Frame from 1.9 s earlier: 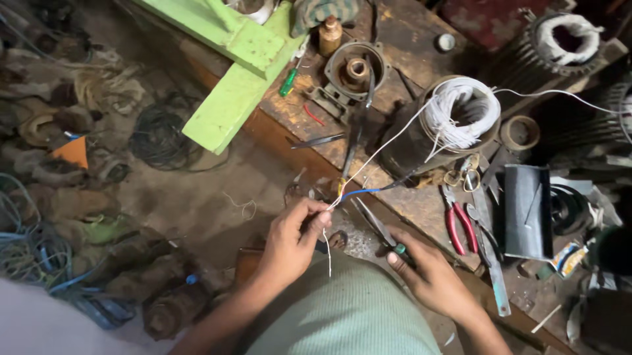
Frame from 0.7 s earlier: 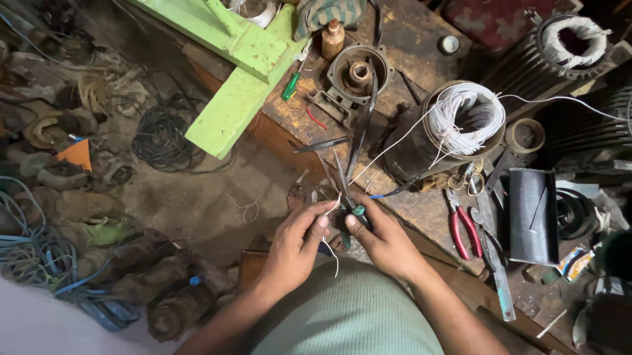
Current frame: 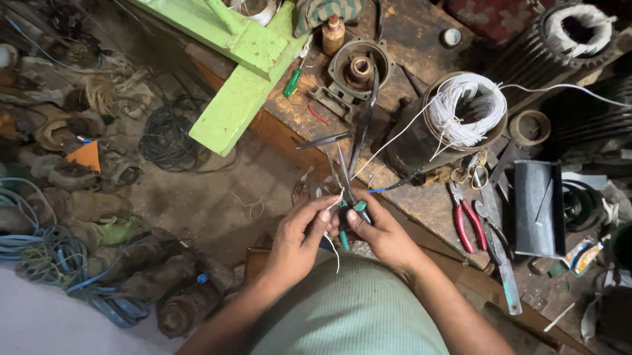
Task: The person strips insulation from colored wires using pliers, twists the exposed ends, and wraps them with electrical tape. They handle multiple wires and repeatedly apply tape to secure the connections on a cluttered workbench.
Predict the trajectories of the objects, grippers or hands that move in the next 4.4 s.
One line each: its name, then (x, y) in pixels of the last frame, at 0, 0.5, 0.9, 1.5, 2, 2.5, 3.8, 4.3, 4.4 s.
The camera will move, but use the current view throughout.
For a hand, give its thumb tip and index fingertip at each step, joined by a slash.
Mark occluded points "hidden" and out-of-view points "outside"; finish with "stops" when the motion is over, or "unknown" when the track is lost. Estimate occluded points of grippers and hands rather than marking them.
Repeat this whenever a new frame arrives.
green-handled scissors: (349, 197) (354, 206) (354, 210) (338, 215) (402, 255) (445, 214) (416, 173) stops
roll of black electrical tape: hidden hidden hidden hidden hidden hidden hidden (452, 129) (472, 141)
black cable with colored wire ends: (351, 176) (359, 187) (359, 193) (355, 200) (355, 200) (357, 194) (305, 111) (305, 126) (310, 131)
white lead wire: (385, 146) (392, 156) (392, 160) (385, 156) (385, 156) (383, 147) (354, 99) (366, 102) (369, 102)
short piece of white wire: (334, 248) (342, 256) (340, 261) (311, 186) (308, 169) hidden hidden hidden hidden
left hand: (328, 214)/(336, 199) (337, 223)/(344, 205) (335, 225)/(345, 210) (307, 195)/(309, 185) (316, 199)/(322, 178) (354, 197)/(359, 187) (301, 108)/(305, 118) (308, 143)/(307, 133) (308, 148)/(307, 142)
right hand: (349, 214)/(340, 196) (354, 224)/(352, 201) (352, 224)/(341, 223) (332, 227)/(336, 216) (405, 274)/(405, 246) (441, 216)/(465, 196) (426, 122)/(426, 125) (435, 107)/(455, 105) (455, 122)/(472, 121)

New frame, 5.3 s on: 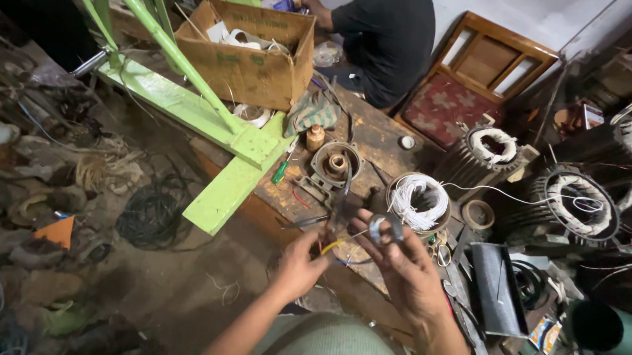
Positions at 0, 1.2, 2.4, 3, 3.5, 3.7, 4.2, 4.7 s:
roll of black electrical tape: (385, 230) (337, 254) (335, 266) (334, 264) (332, 267) (333, 268) (334, 262) (334, 258)
black cable with colored wire ends: (331, 242) (312, 237) (316, 243) (314, 247) (316, 240) (308, 237) (313, 244) (302, 234)
white lead wire: (363, 232) (355, 223) (360, 232) (359, 231) (361, 225) (349, 223) (356, 229) (347, 218)
left hand: (331, 251)/(326, 240) (322, 260)/(319, 245) (317, 268)/(314, 259) (319, 271)/(317, 261) (317, 267)/(311, 257) (311, 258)/(311, 251) (315, 266)/(311, 258) (304, 260)/(300, 250)
right hand: (392, 248)/(381, 223) (330, 278)/(346, 261) (324, 290)/(340, 267) (324, 289)/(338, 268) (322, 292)/(338, 274) (329, 287)/(340, 277) (326, 287)/(339, 266) (329, 275)/(339, 267)

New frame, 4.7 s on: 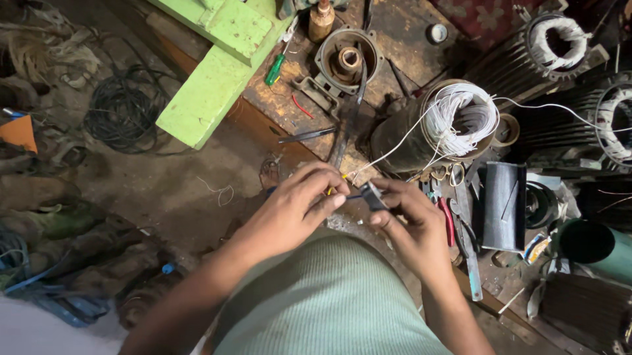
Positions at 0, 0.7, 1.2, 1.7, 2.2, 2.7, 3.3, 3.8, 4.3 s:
roll of black electrical tape: (373, 197) (360, 184) (353, 158) (354, 154) (368, 185) (344, 145) (348, 152) (359, 144) (364, 171)
black cable with colored wire ends: (338, 170) (343, 171) (338, 168) (338, 165) (340, 158) (335, 152) (334, 157) (338, 154) (342, 147)
white lead wire: (393, 149) (396, 153) (408, 142) (403, 149) (403, 144) (397, 132) (396, 126) (408, 121) (402, 128)
left hand: (341, 202)/(338, 191) (335, 188)/(341, 172) (346, 190)/(335, 186) (342, 183)/(333, 173) (339, 175)/(334, 169) (346, 159)/(338, 156) (347, 154)/(335, 163) (350, 164)/(343, 154) (358, 155)/(350, 145)
right hand: (367, 217)/(378, 206) (355, 205)/(365, 195) (353, 178)/(369, 156) (396, 189)/(390, 148) (381, 180)/(392, 172) (361, 178)/(370, 165) (374, 166)/(385, 167) (411, 154)/(408, 145) (364, 172)/(370, 160)

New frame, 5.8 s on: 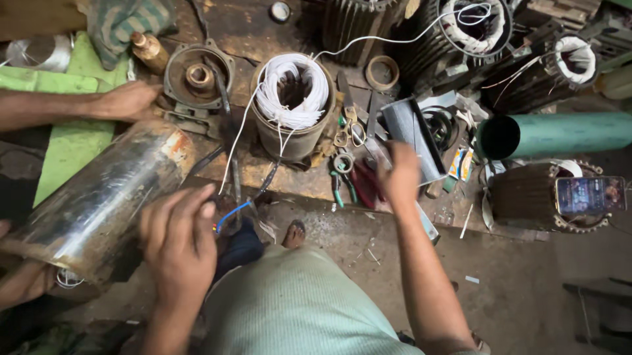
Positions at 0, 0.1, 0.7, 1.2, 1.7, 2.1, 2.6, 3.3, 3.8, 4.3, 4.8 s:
strip of dark rubber tape: hidden (421, 152) (394, 165) (293, 232) (239, 229) (182, 177) (176, 181) (192, 178) (261, 202) (265, 231) (278, 249)
left hand: (211, 205)/(208, 195) (222, 222)/(218, 211) (281, 235)/(279, 221) (275, 250)/(269, 234) (218, 243)/(219, 235) (177, 185)/(184, 183) (164, 186)/(179, 183) (177, 192)/(169, 173) (212, 209)/(208, 199) (258, 241)/(255, 229) (269, 258)/(261, 247)
right hand: (377, 153)/(388, 140) (412, 141)/(422, 137) (392, 161)/(390, 163) (310, 226)/(306, 221) (260, 227)/(256, 220) (183, 192)/(175, 174) (177, 197)/(174, 183) (206, 196)/(210, 185) (306, 200)/(303, 198) (275, 239)/(276, 224) (286, 234)/(288, 226)

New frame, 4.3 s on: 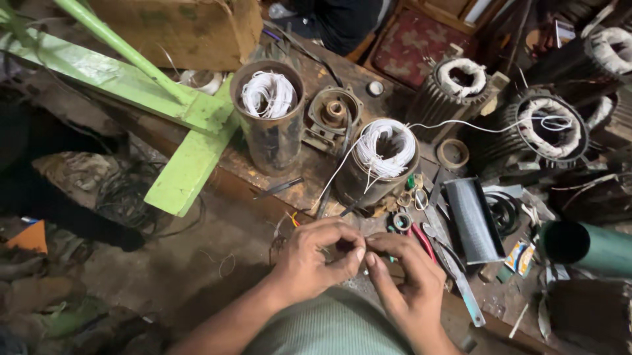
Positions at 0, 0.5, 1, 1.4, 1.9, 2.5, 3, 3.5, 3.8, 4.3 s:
strip of dark rubber tape: (365, 248) (368, 268) (365, 271) (366, 257) (422, 257) (334, 222) (377, 217) (335, 211) (343, 228) (331, 223)
black cable with colored wire ends: (314, 215) (314, 215) (314, 215) (314, 215) (314, 215) (328, 194) (339, 211) (348, 202) (342, 206) (344, 216)
white lead wire: (337, 171) (337, 171) (337, 171) (337, 171) (337, 171) (350, 167) (364, 185) (371, 178) (364, 181) (372, 186)
left hand: (358, 255)/(358, 245) (363, 272)/(361, 260) (359, 275)/(359, 264) (358, 280)/(356, 268) (324, 251)/(319, 241) (311, 202)/(312, 190) (315, 209)/(318, 202) (308, 195)/(312, 188) (300, 195)/(300, 188) (305, 205)/(306, 188)
right hand: (371, 258)/(376, 246) (374, 260)/(377, 253) (374, 264)/(379, 256) (374, 262)/(372, 255) (439, 250)/(447, 242) (348, 190)/(347, 187) (382, 180)/(378, 176) (341, 200)/(338, 198) (346, 217)/(346, 203) (328, 210)/(327, 207)

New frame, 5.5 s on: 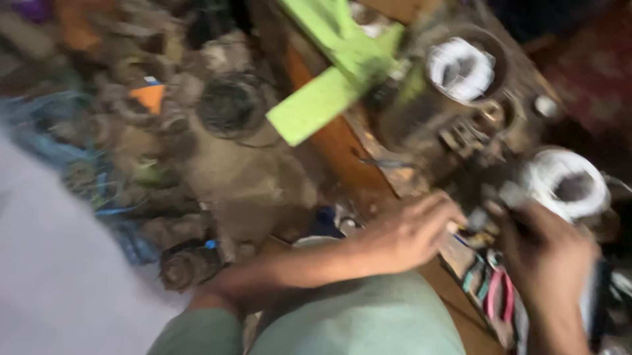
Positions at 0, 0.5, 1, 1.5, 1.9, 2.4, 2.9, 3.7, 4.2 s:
strip of dark rubber tape: (489, 209) (465, 181) (444, 253) (481, 225) (443, 269) (457, 193) (469, 210) (437, 268) (470, 188)
black cable with colored wire ends: (459, 227) (452, 215) (448, 218) (451, 221) (448, 222) (447, 222) (447, 221) (440, 221) (445, 211)
white lead wire: hidden hidden (520, 223) (518, 222) (517, 222) hidden hidden (500, 217) hidden
left hand: (451, 232)/(457, 221) (450, 238)/(459, 220) (437, 230)/(446, 217) (456, 235)/(460, 219) (442, 234)/(448, 221) (454, 237)/(455, 222) (445, 240)/(451, 226) (428, 237)/(437, 223) (446, 238)/(458, 217)
right hand: (498, 216)/(506, 214) (469, 211)/(478, 204) (470, 232)/(462, 245) (491, 213)/(494, 202) (462, 241)/(464, 243) (503, 231)/(508, 215) (493, 226)/(494, 212) (448, 241)/(444, 249) (470, 200)/(481, 188)

